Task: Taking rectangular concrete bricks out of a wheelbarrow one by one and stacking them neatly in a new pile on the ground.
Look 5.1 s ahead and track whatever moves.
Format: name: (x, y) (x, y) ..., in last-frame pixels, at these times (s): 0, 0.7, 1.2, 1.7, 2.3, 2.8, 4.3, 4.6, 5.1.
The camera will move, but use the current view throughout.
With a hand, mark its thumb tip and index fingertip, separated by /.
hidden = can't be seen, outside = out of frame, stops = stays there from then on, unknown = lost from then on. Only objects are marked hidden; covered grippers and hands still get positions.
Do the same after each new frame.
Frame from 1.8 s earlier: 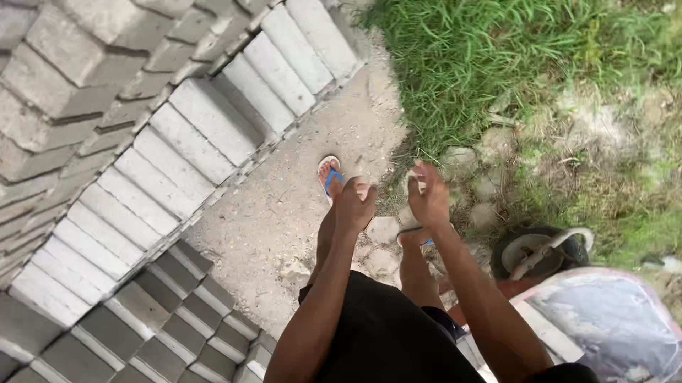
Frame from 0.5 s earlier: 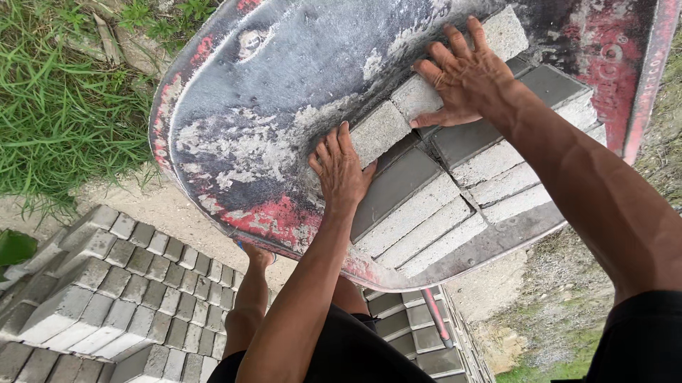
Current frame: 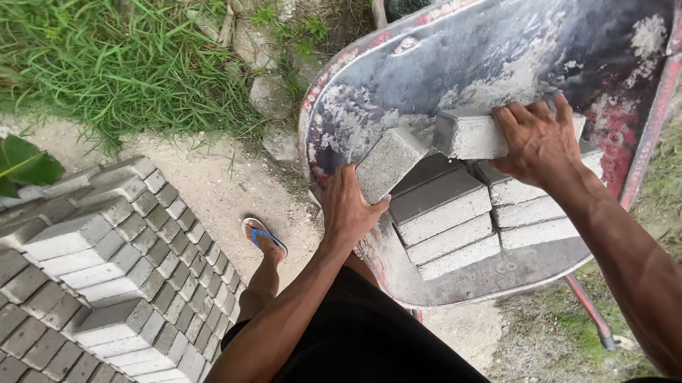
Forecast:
concrete brick: (389, 163) (86, 315) (102, 312) (100, 323) stops
concrete brick: (501, 135) (109, 257) (56, 309) (88, 294) (84, 304) stops
concrete brick: (442, 210) (442, 210) (442, 210) (442, 210) (442, 210) (442, 210) (432, 193) (434, 195) (431, 185)
chipped concrete brick: (543, 176) (543, 176) (543, 176) (543, 176) (543, 176) (543, 176) (531, 182) (529, 180) (537, 158)
left hand: (388, 196)/(353, 162) (93, 305)/(101, 322) (110, 289)/(109, 325) (102, 331)/(106, 336) (159, 250)/(149, 235) (415, 266)/(411, 240) (424, 219)/(412, 187) (424, 225)/(411, 192) (425, 213)/(405, 180)
right hand: (490, 165)/(496, 111) (92, 295)/(85, 258) (52, 334)/(32, 312) (68, 324)/(61, 294) (214, 246)/(197, 231) (462, 276)/(466, 257) (517, 218)/(534, 150) (526, 215)/(532, 153) (531, 192)/(526, 128)

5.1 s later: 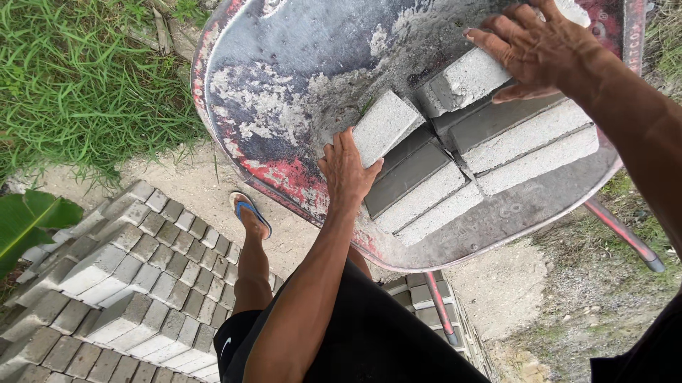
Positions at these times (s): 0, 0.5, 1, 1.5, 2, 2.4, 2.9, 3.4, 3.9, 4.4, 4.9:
concrete brick: (384, 128) (359, 147) (99, 269) (72, 336) (59, 313) (112, 337) stops
chipped concrete brick: (496, 62) (479, 88) (131, 226) (23, 334) (31, 311) (37, 278) (92, 327) stops
concrete brick: (419, 194) (419, 194) (419, 194) (419, 194) (419, 194) (419, 194) (419, 194) (419, 194) (419, 194) (450, 215) (388, 265)
concrete brick: (439, 214) (439, 214) (439, 214) (439, 214) (439, 214) (439, 214) (439, 214) (439, 214) (439, 214) (477, 239) (448, 285)
left hand: (382, 160)/(350, 130) (359, 183)/(323, 156) (123, 288)/(119, 287) (72, 322)/(98, 336) (64, 301)/(75, 320) (114, 292)/(123, 291) (118, 342)/(139, 326) (253, 283)/(252, 262) (440, 253)/(420, 223) (462, 237)/(428, 204) (397, 299)/(358, 273)
right hand: (494, 105)/(468, 29) (490, 123)/(473, 70) (150, 248)/(136, 207) (43, 340)/(12, 322) (39, 324)/(16, 301) (31, 301)/(28, 277) (67, 339)/(81, 306) (293, 277)/(281, 271) (473, 250)/(488, 249) (473, 227)/(484, 234) (440, 284)/(484, 272)

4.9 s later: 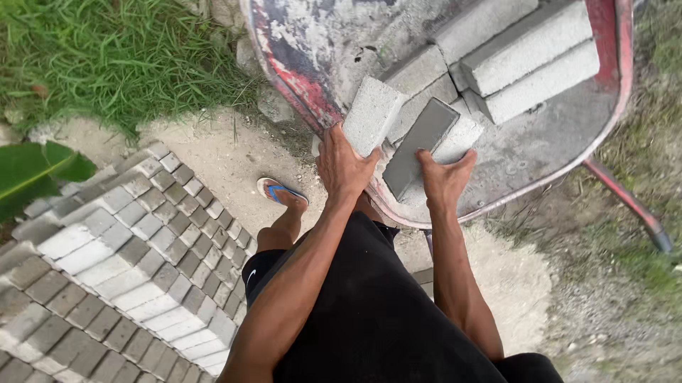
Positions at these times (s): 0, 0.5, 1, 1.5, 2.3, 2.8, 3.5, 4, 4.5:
concrete brick: (370, 117) (196, 305) outside outside outside stops
concrete brick: (428, 149) (202, 266) outside outside outside outside stops
concrete brick: (510, 85) (510, 85) (510, 85) (510, 85) (510, 85) (510, 85) (510, 85) (510, 85) (558, 45)
concrete brick: (526, 116) (526, 116) (526, 116) (526, 116) (526, 116) (526, 116) (526, 116) (526, 116) (559, 80)
left hand: (377, 152)/(341, 124) (211, 317)/(203, 327) outside outside outside outside (248, 359)/(241, 340) (391, 259)/(382, 235) (521, 78)/(503, 48)
right hand: (421, 155)/(466, 151) (194, 291)/(187, 241) outside outside outside outside (267, 354)/(263, 341) (441, 241)/(457, 225) (550, 95)/(548, 104)

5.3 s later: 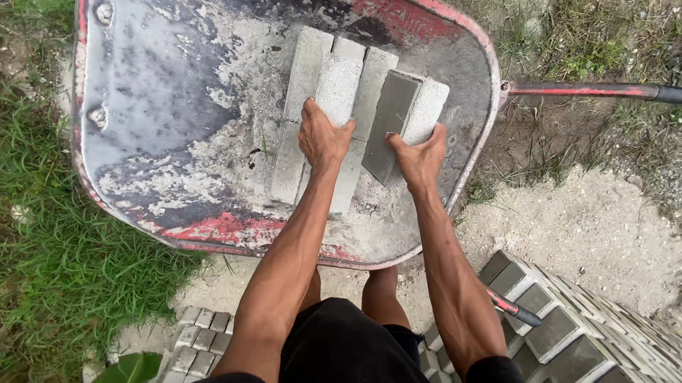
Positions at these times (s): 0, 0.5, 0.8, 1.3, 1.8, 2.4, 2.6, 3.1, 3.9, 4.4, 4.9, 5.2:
concrete brick: (336, 94) (239, 356) outside outside outside stops
concrete brick: (405, 126) (310, 306) outside outside outside outside outside outside stops
concrete brick: (289, 162) (289, 162) (289, 162) (289, 162) (289, 162) (289, 162) (289, 162) (289, 162) (289, 162) (289, 162) (279, 143) (278, 140)
concrete brick: (307, 72) (307, 72) (307, 72) (307, 72) (307, 72) (307, 72) (307, 72) (307, 72) (307, 72) (307, 72) (297, 56) (292, 51)
left hand: (347, 128)/(312, 107) (268, 371)/(245, 372) outside outside outside outside outside outside (365, 341)/(343, 320) (310, 187)/(273, 180) (292, 153)/(259, 147) (287, 150)/(257, 149)
right hand: (387, 142)/(423, 132) (300, 351)/(319, 304) outside outside outside outside outside outside (405, 280)/(412, 255) (349, 173)/(341, 153) (290, 105)/(277, 69) (293, 106)/(266, 60)

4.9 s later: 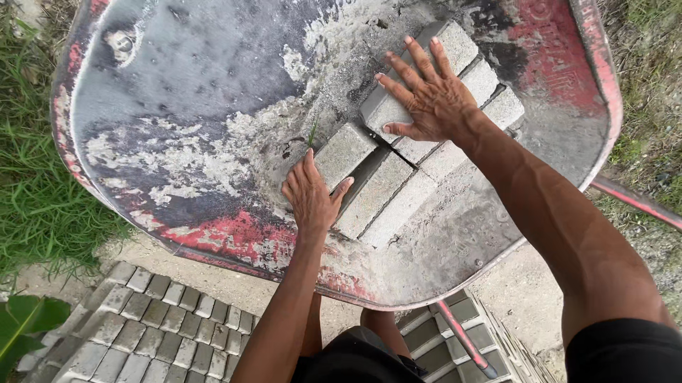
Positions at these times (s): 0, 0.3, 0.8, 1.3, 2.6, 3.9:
concrete brick: (339, 160) (333, 150) (328, 150) (233, 296) outside outside
concrete brick: (418, 80) (408, 66) (409, 65) (382, 244) outside outside
left hand: (353, 179)/(310, 153) (343, 169)/(302, 150) (335, 176)/(297, 151) (270, 328)/(208, 306) outside outside
right hand: (383, 132)/(376, 76) (379, 130)/(362, 55) (404, 77)/(380, 70) (390, 293)/(429, 228) outside outside

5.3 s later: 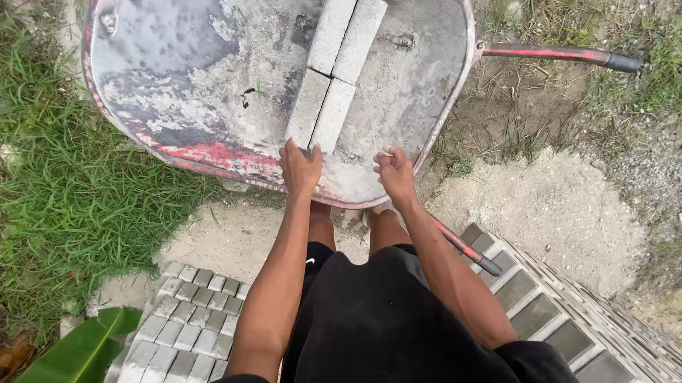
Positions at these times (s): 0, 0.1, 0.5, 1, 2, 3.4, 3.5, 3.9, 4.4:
concrete brick: (307, 109) (307, 109) (313, 96) (312, 99) outside outside stops
concrete brick: (332, 116) (332, 116) (342, 103) (348, 116) (238, 363) outside outside stops
left hand: (316, 148)/(293, 141) (314, 132)/(288, 128) (314, 98)/(288, 97) (318, 118)/(289, 98) outside outside outside outside (209, 303)/(210, 290)
right hand: (380, 154)/(382, 149) (363, 136)/(366, 137) (330, 98)/(356, 99) (335, 114)/(357, 113) outside/(227, 362) outside outside outside (257, 255)/(255, 242)

